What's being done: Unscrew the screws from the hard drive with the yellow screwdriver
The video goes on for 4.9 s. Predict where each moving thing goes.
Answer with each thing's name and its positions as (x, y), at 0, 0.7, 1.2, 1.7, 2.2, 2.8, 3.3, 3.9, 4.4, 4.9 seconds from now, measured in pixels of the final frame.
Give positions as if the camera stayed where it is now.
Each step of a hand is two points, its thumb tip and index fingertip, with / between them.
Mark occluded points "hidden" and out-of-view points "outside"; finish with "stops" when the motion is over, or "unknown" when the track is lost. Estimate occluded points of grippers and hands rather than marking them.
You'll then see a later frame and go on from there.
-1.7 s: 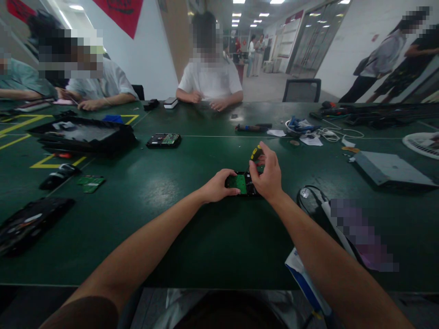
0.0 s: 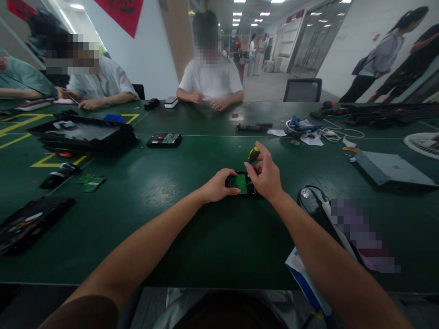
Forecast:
yellow and black screwdriver: (253, 156) (253, 155) (253, 154) (253, 154) (254, 155) (254, 155) (261, 155) (263, 154) (254, 155) (259, 161)
right hand: (249, 164)/(257, 142) (250, 164)/(258, 142) (250, 163)/(258, 142) (251, 163)/(258, 142) (250, 163)/(258, 142) (249, 162)/(256, 140) (255, 155)/(256, 145) (253, 152)/(256, 144) (260, 147)/(249, 145) (265, 143)/(255, 153)

